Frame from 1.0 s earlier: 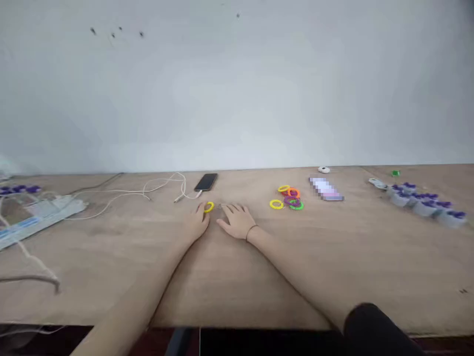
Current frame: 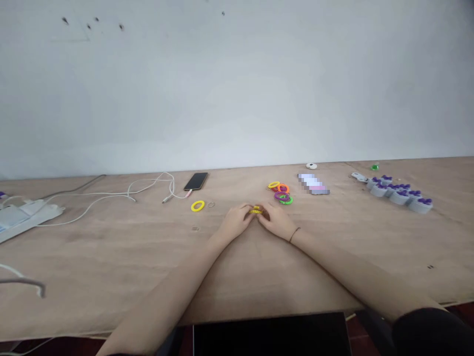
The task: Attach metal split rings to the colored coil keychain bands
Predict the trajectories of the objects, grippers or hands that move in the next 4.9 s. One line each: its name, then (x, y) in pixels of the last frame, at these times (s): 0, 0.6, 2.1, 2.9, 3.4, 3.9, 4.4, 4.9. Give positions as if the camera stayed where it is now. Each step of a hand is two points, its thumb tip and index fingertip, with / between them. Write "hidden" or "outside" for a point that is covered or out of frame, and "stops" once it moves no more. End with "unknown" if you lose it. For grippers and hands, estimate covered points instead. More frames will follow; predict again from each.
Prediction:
yellow coil band: (256, 211) (254, 214) (255, 222) (257, 210) (255, 221) (255, 221) (262, 228) (266, 225)
left hand: (255, 214)/(258, 213) (244, 208)/(247, 202) (257, 213)/(259, 213) (255, 211)/(258, 219) (258, 214)/(257, 220) (253, 216)/(253, 223) (255, 220)/(253, 228) (255, 226)/(251, 231)
right hand: (260, 216)/(254, 208) (259, 207)/(259, 209) (260, 216)/(258, 217) (261, 217)/(256, 216) (262, 219)/(259, 222) (261, 219)/(259, 224) (262, 204)/(256, 216) (257, 214)/(260, 220)

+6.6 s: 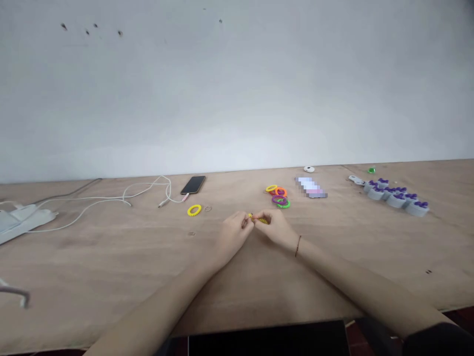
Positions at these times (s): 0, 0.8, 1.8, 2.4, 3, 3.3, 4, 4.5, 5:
yellow coil band: (258, 219) (259, 224) (261, 224) (262, 223) (264, 221) (263, 224) (264, 223) (265, 210) (260, 209)
left hand: (249, 221)/(246, 229) (254, 215)/(253, 215) (254, 220)/(253, 217) (256, 218)/(256, 216) (260, 221)/(260, 213) (258, 220)/(260, 217) (260, 220)/(259, 218) (260, 220)/(260, 218) (258, 217)/(257, 211)
right hand: (256, 223)/(251, 224) (258, 216)/(252, 216) (262, 215)/(263, 221) (260, 215)/(263, 221) (256, 217)/(257, 219) (258, 221)/(258, 220) (266, 217)/(266, 225) (264, 213)/(268, 220) (262, 213)/(257, 211)

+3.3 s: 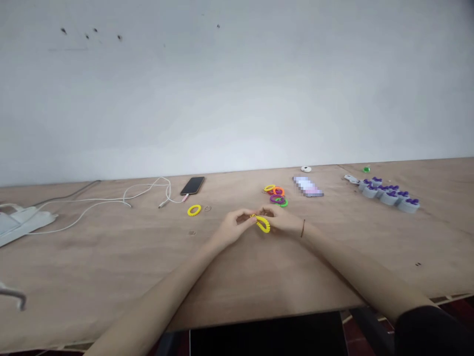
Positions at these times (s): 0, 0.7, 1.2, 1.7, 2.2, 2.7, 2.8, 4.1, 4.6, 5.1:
yellow coil band: (262, 223) (262, 223) (263, 210) (259, 209) (253, 219) (261, 210) (262, 209) (255, 220) (247, 213) (250, 213)
left hand: (257, 219)/(259, 217) (259, 219)/(258, 218) (259, 220)/(259, 217) (256, 217)/(256, 210) (251, 209)/(258, 212) (256, 215)/(256, 213) (256, 215)/(255, 213) (257, 219)/(263, 216) (250, 213)/(254, 211) (252, 217)/(256, 210)
right hand: (257, 221)/(256, 220) (264, 217)/(265, 224) (263, 213)/(267, 219) (260, 213)/(256, 211) (260, 215)/(255, 214) (264, 213)/(259, 213) (263, 213)/(259, 212) (257, 213)/(257, 219) (256, 214)/(251, 212) (256, 213)/(253, 215)

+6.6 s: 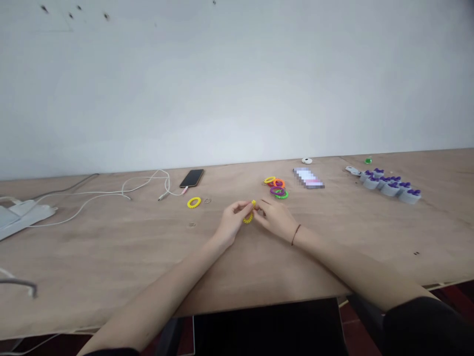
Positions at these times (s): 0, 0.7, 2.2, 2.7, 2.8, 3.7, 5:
yellow coil band: (250, 213) (253, 214) (195, 205) stops
left hand: (253, 205)/(253, 204) (252, 205)/(257, 204) (196, 202)/(198, 200) (224, 209)/(222, 205) (237, 213)/(237, 204) (249, 219)/(248, 207) (245, 215)/(243, 217)
right hand: (255, 210)/(257, 213) (256, 205)/(253, 207) (209, 199)/(210, 203) (225, 210)/(221, 211) (236, 212)/(235, 219) (251, 222)/(254, 221) (281, 197)/(280, 199)

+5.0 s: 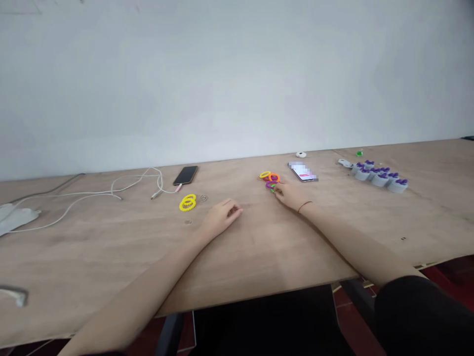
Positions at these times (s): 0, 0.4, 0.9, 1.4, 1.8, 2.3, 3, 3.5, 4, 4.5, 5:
green coil band: (274, 189) (265, 196) (248, 209) (248, 214) (250, 211) (248, 209) (244, 213) (249, 214) (251, 210) (249, 213) (248, 214)
left hand: (241, 211)/(239, 213) (243, 213)/(245, 211) (249, 213)/(250, 204) (249, 211)/(250, 207) (252, 212)/(254, 204) (250, 212)/(251, 201) (244, 217)/(247, 204) (251, 216)/(251, 203) (252, 211)/(255, 203) (245, 216)/(252, 206) (244, 216)/(242, 224)
right hand: (276, 191)/(275, 194) (263, 197)/(267, 200) (252, 212)/(250, 212) (254, 215)/(249, 216) (256, 214)/(253, 214) (254, 212)/(254, 213) (250, 219)/(248, 218) (252, 218)/(253, 219) (255, 213)/(259, 217) (251, 218)/(252, 220) (250, 217)/(254, 222)

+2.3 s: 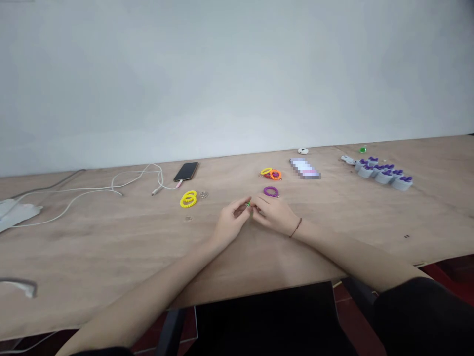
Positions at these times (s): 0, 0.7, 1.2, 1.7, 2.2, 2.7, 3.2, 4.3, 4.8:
green coil band: (250, 206) (245, 210) (250, 211) (253, 207) (250, 210) (249, 211) (261, 224) (252, 210) (256, 209)
left hand: (251, 209)/(252, 198) (245, 214)/(248, 201) (252, 213)/(252, 200) (253, 208)/(256, 200) (246, 212)/(253, 203) (245, 213)/(243, 220) (250, 218)/(247, 225) (244, 215)/(240, 223) (243, 215)/(241, 221)

